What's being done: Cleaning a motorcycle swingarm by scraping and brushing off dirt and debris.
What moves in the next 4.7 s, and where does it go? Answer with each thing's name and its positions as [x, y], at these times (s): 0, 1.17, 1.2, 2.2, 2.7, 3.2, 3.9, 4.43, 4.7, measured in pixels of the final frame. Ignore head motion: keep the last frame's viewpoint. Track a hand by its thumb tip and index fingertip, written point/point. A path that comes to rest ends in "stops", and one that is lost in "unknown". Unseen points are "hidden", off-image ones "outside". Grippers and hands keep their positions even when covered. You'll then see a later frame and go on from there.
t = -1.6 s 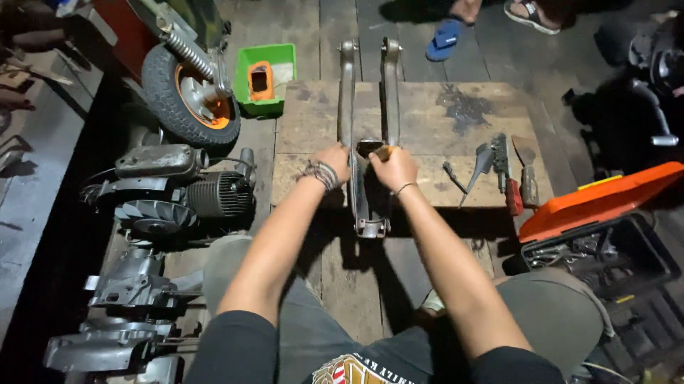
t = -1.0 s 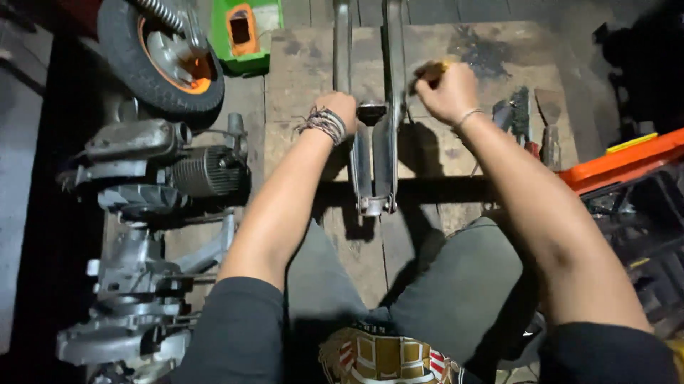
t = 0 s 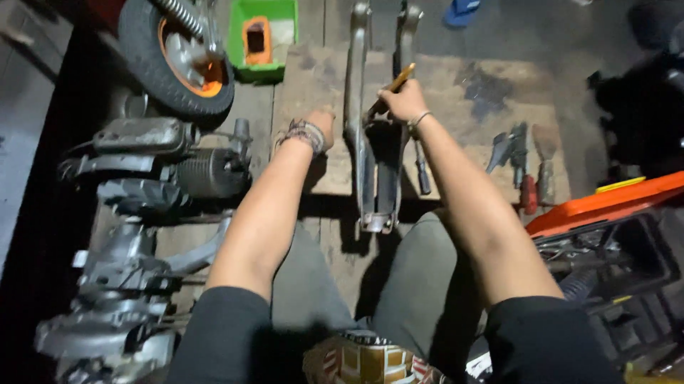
paintbrush with yellow-orange handle: [391, 89] [384, 97] [384, 96] [391, 91] [391, 88] [405, 93] [449, 98] [478, 126] [493, 130]
left hand: [328, 134]/[331, 126] [347, 140]/[341, 136] [348, 141]/[341, 135] [350, 141]/[343, 134] [343, 141]/[342, 133] [343, 142]/[341, 133] [361, 125]/[359, 109] [397, 148]/[389, 128] [406, 152]/[393, 135]
right hand: [379, 95]/[383, 96] [372, 100]/[383, 105] [372, 99]/[383, 104] [379, 98]/[385, 98] [379, 91]/[386, 92] [398, 91]/[403, 92] [443, 110]/[441, 106] [474, 142]/[478, 135] [493, 148]/[495, 143]

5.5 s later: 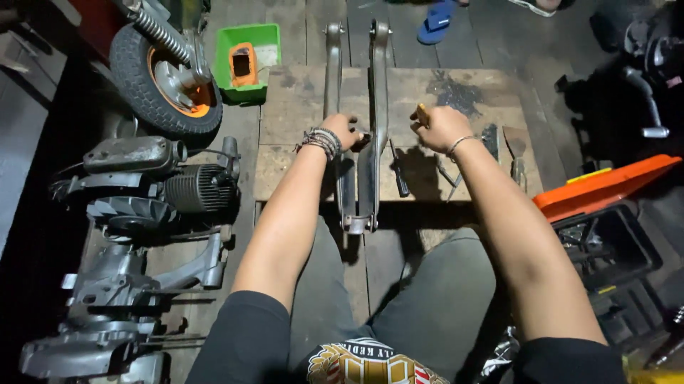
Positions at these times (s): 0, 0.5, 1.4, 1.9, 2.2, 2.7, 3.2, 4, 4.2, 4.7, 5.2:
paintbrush with yellow-orange handle: [422, 117] [409, 107] [400, 117] [388, 115] [388, 113] [406, 102] [387, 119] [405, 103] [386, 120] [387, 116] [361, 141]
left hand: [361, 133]/[354, 120] [354, 144]/[348, 128] [350, 159]/[352, 130] [350, 159]/[352, 132] [349, 157]/[352, 131] [347, 156]/[350, 130] [350, 149]/[348, 128] [348, 146]/[343, 133] [348, 147]/[343, 133] [347, 148]/[339, 140] [337, 147]/[329, 130]
right hand: [419, 131]/[424, 131] [397, 114]/[399, 113] [396, 122]/[396, 115] [385, 118]/[384, 115] [383, 119]/[380, 113] [403, 102]/[401, 101] [383, 122]/[385, 118] [397, 105]/[398, 104] [381, 122]/[380, 117] [383, 117]/[389, 112] [361, 151]/[359, 140]

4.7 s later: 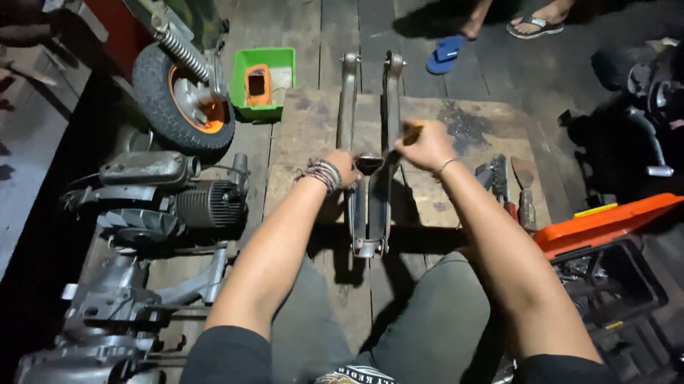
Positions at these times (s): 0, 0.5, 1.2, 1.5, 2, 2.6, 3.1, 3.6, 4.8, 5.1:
paintbrush with yellow-orange handle: [401, 144] [373, 165] [364, 167] [365, 167] [376, 161] [369, 153] [370, 161] [370, 167] [368, 167] [381, 156]
left hand: [360, 173]/[351, 164] [349, 171]/[342, 153] [350, 167]/[349, 148] [351, 174]/[348, 156] [351, 177]/[348, 163] stops
right hand: [397, 144]/[403, 140] [372, 176]/[371, 165] [365, 176]/[370, 164] [367, 176]/[369, 166] [377, 174]/[377, 160] [368, 161]/[374, 157] [370, 171]/[370, 169] [364, 174]/[362, 169] [370, 178]/[374, 177] [369, 168]/[382, 165]

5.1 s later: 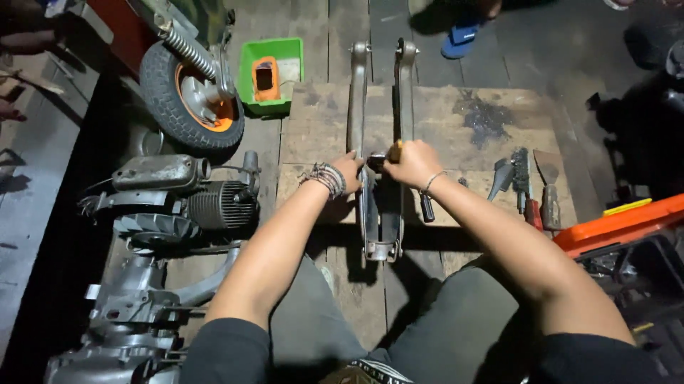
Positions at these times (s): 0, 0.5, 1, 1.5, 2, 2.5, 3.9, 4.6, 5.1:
paintbrush with yellow-orange handle: [393, 154] [394, 156] [410, 136] [393, 138] [387, 117] [378, 133] [407, 124] [405, 164] [383, 189]
left hand: [362, 181]/[362, 161] [364, 178]/[363, 160] [362, 181]/[362, 162] [363, 180]/[363, 159] [363, 182]/[363, 161] [363, 181]/[364, 161] [363, 179]/[363, 162] [354, 159]/[348, 152] [342, 162]/[341, 148]
right hand: [381, 166]/[394, 163] [391, 168]/[394, 163] [401, 143]/[401, 140] [393, 152]/[401, 141] [376, 121]/[388, 121] [373, 141]/[382, 139] [394, 132]/[401, 130] [409, 174]/[409, 163] [382, 192]/[384, 191]

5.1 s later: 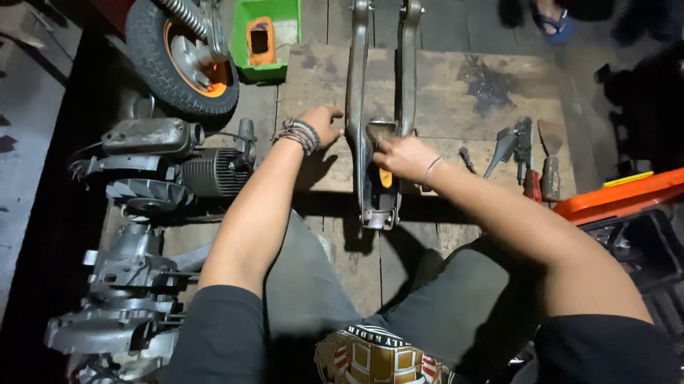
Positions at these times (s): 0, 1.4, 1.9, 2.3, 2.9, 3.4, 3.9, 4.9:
paintbrush with yellow-orange handle: [383, 158] [376, 146] [379, 148] [376, 145] [385, 132] [381, 138] [391, 140] [411, 125]
left hand: [340, 128]/[340, 114] [342, 142]/[339, 126] [342, 142]/[339, 128] [343, 145]/[339, 129] [346, 147]/[342, 134] [349, 142]/[345, 129] stops
right hand: [381, 161]/[383, 160] [378, 154]/[378, 147] [382, 157]/[378, 149] [379, 155]/[380, 149] [385, 147]/[392, 141] [369, 155]/[375, 153] [382, 162]/[386, 161] [400, 138]/[406, 133]

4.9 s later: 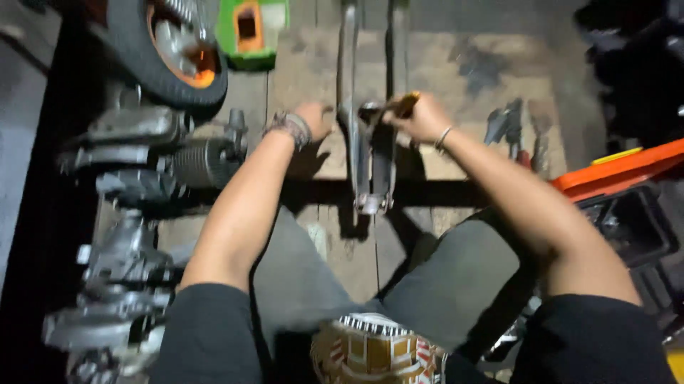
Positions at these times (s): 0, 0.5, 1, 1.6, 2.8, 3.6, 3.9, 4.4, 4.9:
paintbrush with yellow-orange handle: [395, 108] [370, 115] [383, 104] [377, 125] [386, 135] [393, 147] [385, 152] [390, 138] [366, 132]
left hand: [333, 125]/[331, 109] [335, 115]/[332, 103] [345, 128]/[336, 103] [358, 136]/[355, 126] [352, 137]/[358, 124] [350, 137]/[354, 122] [350, 137]/[353, 120] stops
right hand: [384, 121]/[391, 116] [365, 124]/[364, 117] [373, 106]/[381, 104] [364, 125]/[367, 119] [372, 141]/[378, 141] [378, 155]/[388, 152] [365, 163]/[382, 162] [377, 135]/[387, 131] [363, 133]/[361, 125]

